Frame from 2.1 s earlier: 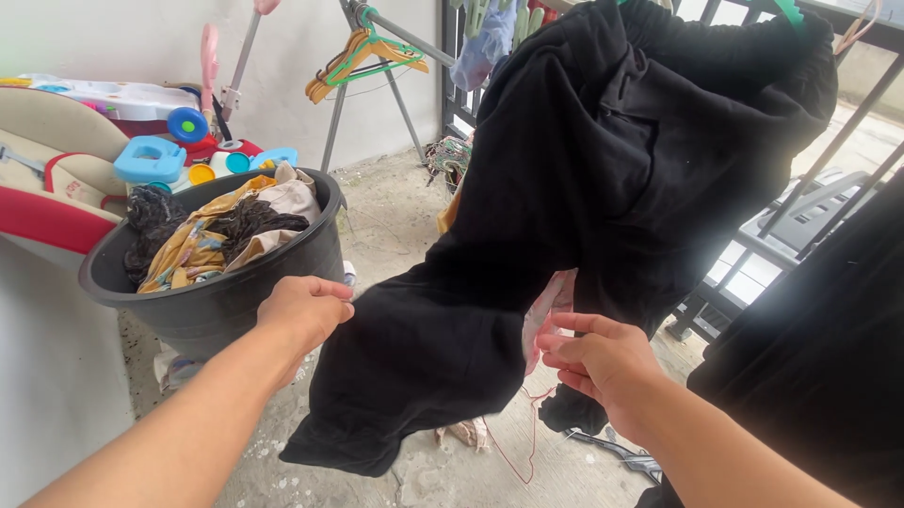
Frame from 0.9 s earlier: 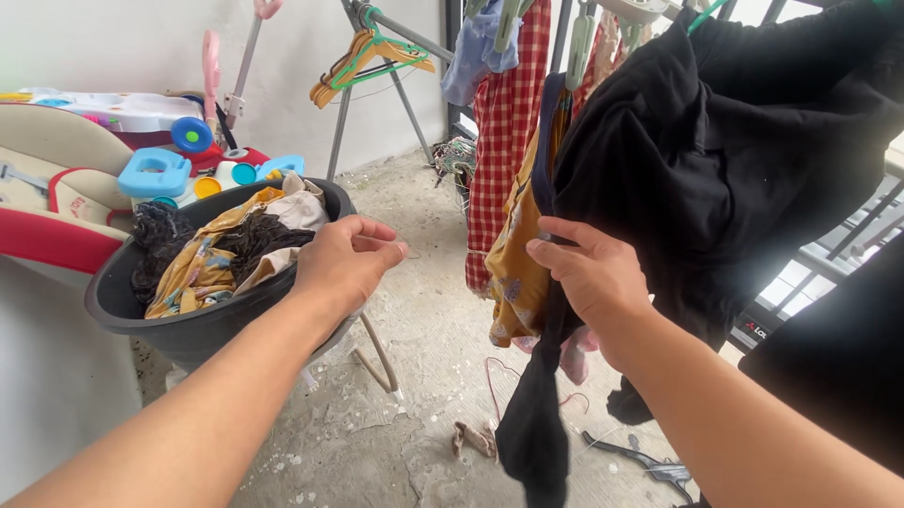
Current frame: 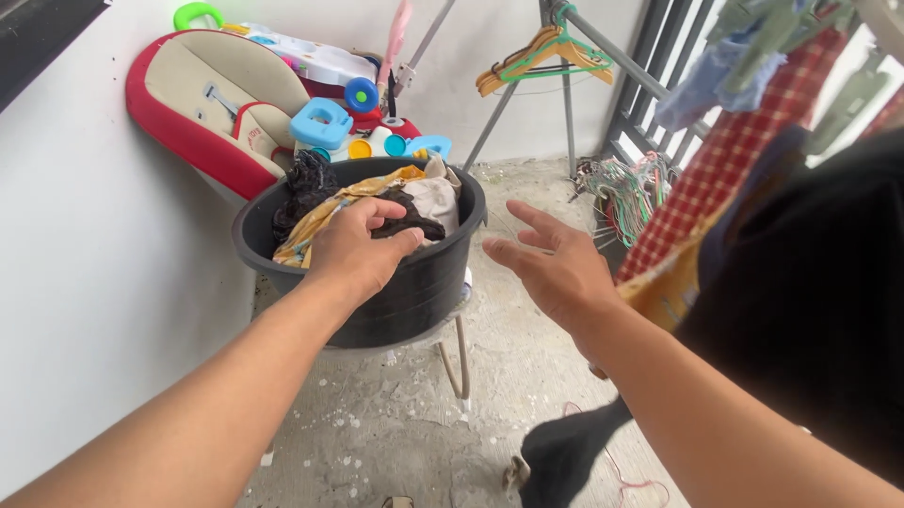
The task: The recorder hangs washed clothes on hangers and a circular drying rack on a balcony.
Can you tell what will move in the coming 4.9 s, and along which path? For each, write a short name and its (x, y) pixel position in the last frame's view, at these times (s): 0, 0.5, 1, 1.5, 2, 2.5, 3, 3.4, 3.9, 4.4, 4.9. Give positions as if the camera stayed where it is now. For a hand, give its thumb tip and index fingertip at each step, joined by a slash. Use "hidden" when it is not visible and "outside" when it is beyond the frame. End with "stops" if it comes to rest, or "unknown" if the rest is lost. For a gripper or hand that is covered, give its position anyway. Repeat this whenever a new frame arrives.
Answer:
yellow printed children's pants: (322, 219) (322, 219) (322, 219) (357, 203) (388, 146) (454, 151) (540, 159) (589, 177) (634, 221) (628, 202) (617, 209)
left hand: (417, 239)/(396, 217) (357, 213)/(343, 197) (339, 284)/(331, 246) (360, 181)/(358, 184) (383, 110)/(382, 110) (462, 121)/(480, 154) (548, 119)/(536, 124) (626, 134)/(621, 129) (644, 185)/(651, 133) (676, 137)/(682, 132) (692, 124)/(695, 131)
right hand: (484, 243)/(514, 202) (410, 195)/(434, 178) (400, 217)/(416, 200) (402, 231)/(409, 202) (409, 173)/(418, 169) (510, 91)/(487, 115) (615, 132)/(628, 146) (645, 152)/(670, 146) (695, 146)/(689, 145) (723, 153)/(731, 161) (734, 149)/(747, 164)

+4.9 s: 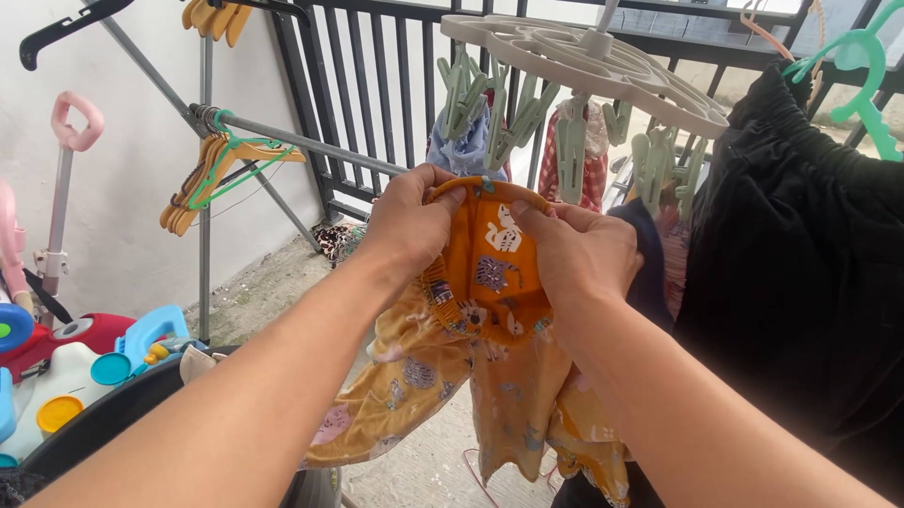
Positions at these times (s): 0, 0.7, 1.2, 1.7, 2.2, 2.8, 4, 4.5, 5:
yellow printed children's pants: (466, 332) (471, 325) (452, 323) (440, 320) (439, 320) (457, 319) (416, 386) stops
round clip drying rack: (586, 63) (598, 68) (592, 62) (606, 67) (621, 69) (626, 68) (585, 64) stops
left hand: (462, 191)/(466, 192) (481, 184)/(488, 180) (475, 183)/(483, 181) (466, 171)/(470, 169) (455, 177)/(455, 183) (503, 169)/(495, 176) (342, 299)/(319, 285) (203, 372)/(174, 349) (211, 406)/(200, 365)
right hand: (520, 206)/(533, 209) (495, 136)/(527, 129) (486, 111)/(507, 121) (504, 130)/(516, 161) (509, 121)/(508, 116) (547, 152)/(532, 162) (405, 349)/(453, 335) (260, 369)/(288, 344) (265, 398)/(292, 373)

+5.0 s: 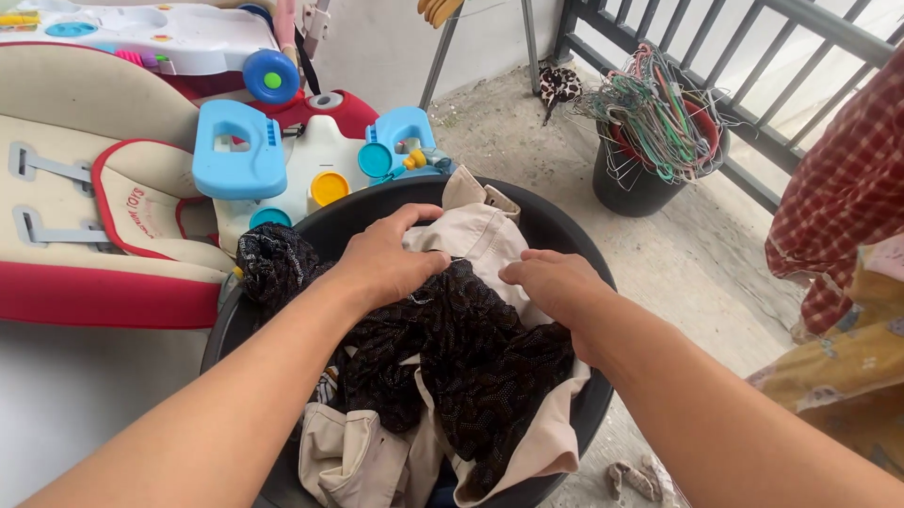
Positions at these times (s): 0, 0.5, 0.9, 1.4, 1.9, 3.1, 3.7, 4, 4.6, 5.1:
beige garment: (477, 247) (477, 247) (478, 245) (474, 277) (500, 349) (717, 481) outside (832, 500) (552, 388) (481, 351)
dark patterned pants: (459, 360) (459, 360) (459, 360) (431, 399) (372, 443) outside stops
left hand: (446, 261)/(434, 211) (450, 298)/(452, 248) (448, 261)/(440, 240) (439, 337)/(421, 270) (324, 373)/(328, 324) (477, 370)/(451, 309) (490, 335)/(480, 290) (463, 257)/(449, 219) (355, 240)/(326, 220) (395, 401)/(330, 340)
right hand: (502, 277)/(519, 256) (507, 301)/(521, 276) (502, 303)/(497, 303) (474, 297)/(469, 300) (551, 250)/(524, 268) (839, 279)/(738, 273) outside/(870, 195) outside (807, 176)/(650, 195) (588, 251)/(574, 236)

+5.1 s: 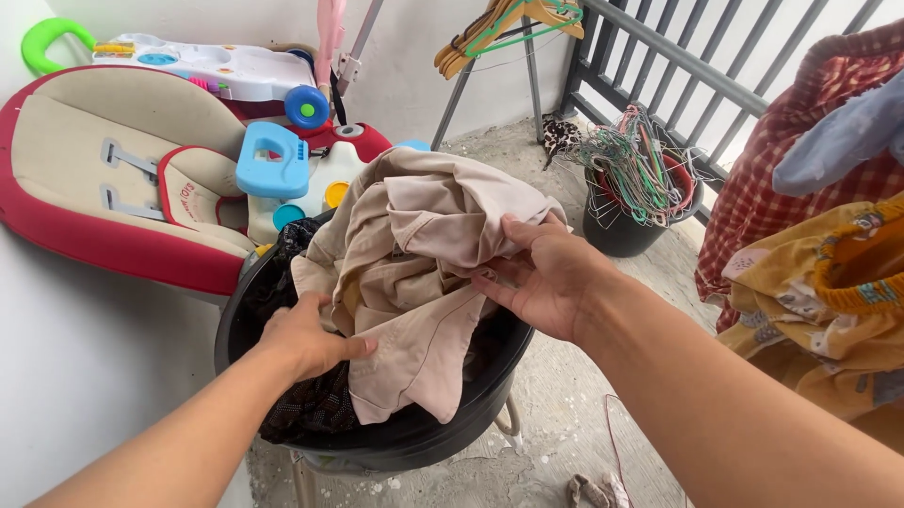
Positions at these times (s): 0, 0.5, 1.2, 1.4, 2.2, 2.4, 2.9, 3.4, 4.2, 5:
beige garment: (417, 268) (408, 276) (451, 340) stops
dark patterned pants: (311, 395) (312, 408) (551, 403) outside hidden hidden outside (875, 474) hidden hidden
left hand: (366, 345)/(320, 295) (356, 398)/(330, 371) (458, 158)/(450, 158) (540, 128)/(526, 144) (415, 331)/(397, 309) (375, 297)/(340, 268) (476, 163)/(491, 165) (627, 150)/(701, 150) outside unknown
right hand: (508, 216)/(504, 210) (495, 234)/(496, 222) (477, 306)/(465, 248) (538, 283)/(499, 274) (723, 206)/(716, 222) (732, 220)/(722, 227) (781, 308)/(752, 287) (807, 347)/(724, 356) outside outside

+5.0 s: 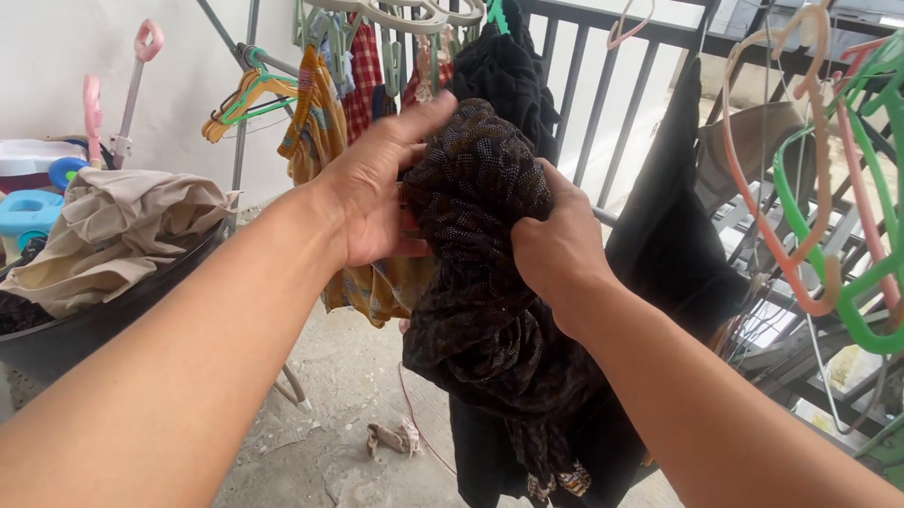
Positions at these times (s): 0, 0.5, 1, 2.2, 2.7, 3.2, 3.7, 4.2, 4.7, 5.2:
dark patterned pants: (487, 289) (536, 253) (546, 247) (640, 276) (630, 261) (609, 255) (524, 266) (362, 253) (223, 226) (182, 261)
peach plastic hanger: (777, 162) (777, 162) (777, 162) (830, 75) (806, 88) (840, 87) (727, 119) (544, 127) (397, 80) (319, 49)
left hand: (451, 112)/(476, 149) (523, 59)/(510, 41) (563, 58)/(572, 45) (710, 101)/(708, 99) (711, 80)/(705, 75) (677, 72)/(678, 63) (587, 100)/(579, 107) (348, 117)/(359, 123) (153, 66)/(193, 90) (138, 175)/(123, 155)
right hand: (520, 223)/(533, 159) (578, 176)/(610, 159) (635, 168)/(662, 158) (899, 203)/(883, 138) (799, 169)/(831, 132) (795, 145)/(848, 123) (572, 238)/(596, 227) (385, 230)/(413, 205) (267, 179)/(286, 175) (236, 166)/(235, 153)

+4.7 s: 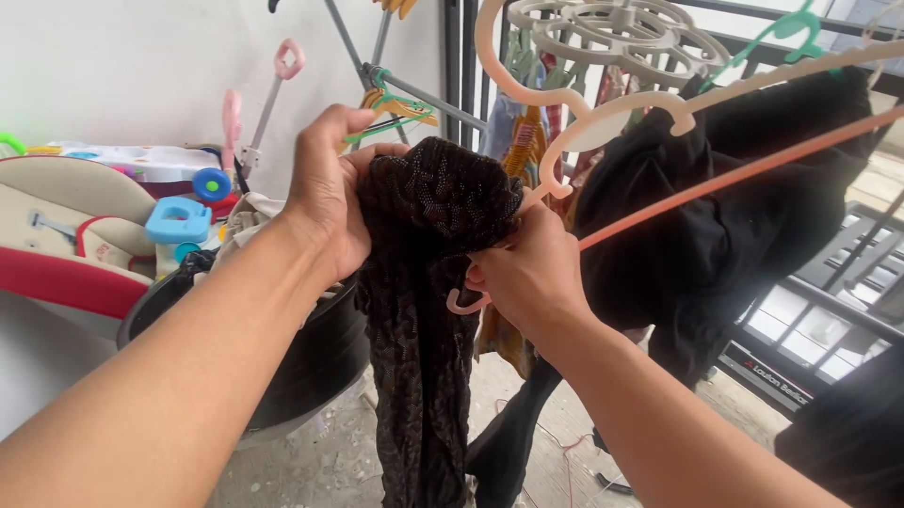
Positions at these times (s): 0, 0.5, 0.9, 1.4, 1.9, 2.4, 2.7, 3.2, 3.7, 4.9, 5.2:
dark patterned pants: (424, 296) (358, 319) (354, 335) (379, 350) (328, 384) (270, 417) (274, 427) (258, 417) (234, 433) (317, 364) (352, 347)
peach plastic hanger: (643, 141) (541, 100) (514, 129) (457, 140) (293, 221) (259, 127) (218, 136) (268, 136) (269, 161) (238, 195) (261, 169)
left hand: (385, 122)/(412, 146) (318, 221)/(302, 197) (283, 257)/(276, 246) (264, 273)/(269, 254) (220, 239)/(219, 234) (183, 266)/(208, 279) (204, 279)/(226, 294) (189, 285)/(217, 297) (180, 306)/(203, 319) (70, 229)/(73, 217) (167, 215)/(156, 213)
right hand: (471, 244)/(485, 238) (432, 224)/(427, 207) (420, 245)/(418, 218) (426, 250)/(403, 245) (369, 281)/(353, 280) (316, 240)/(305, 251) (282, 252)/(269, 270) (292, 249)/(280, 264) (284, 273)/(270, 288) (392, 211)/(366, 211) (390, 181)/(374, 189)

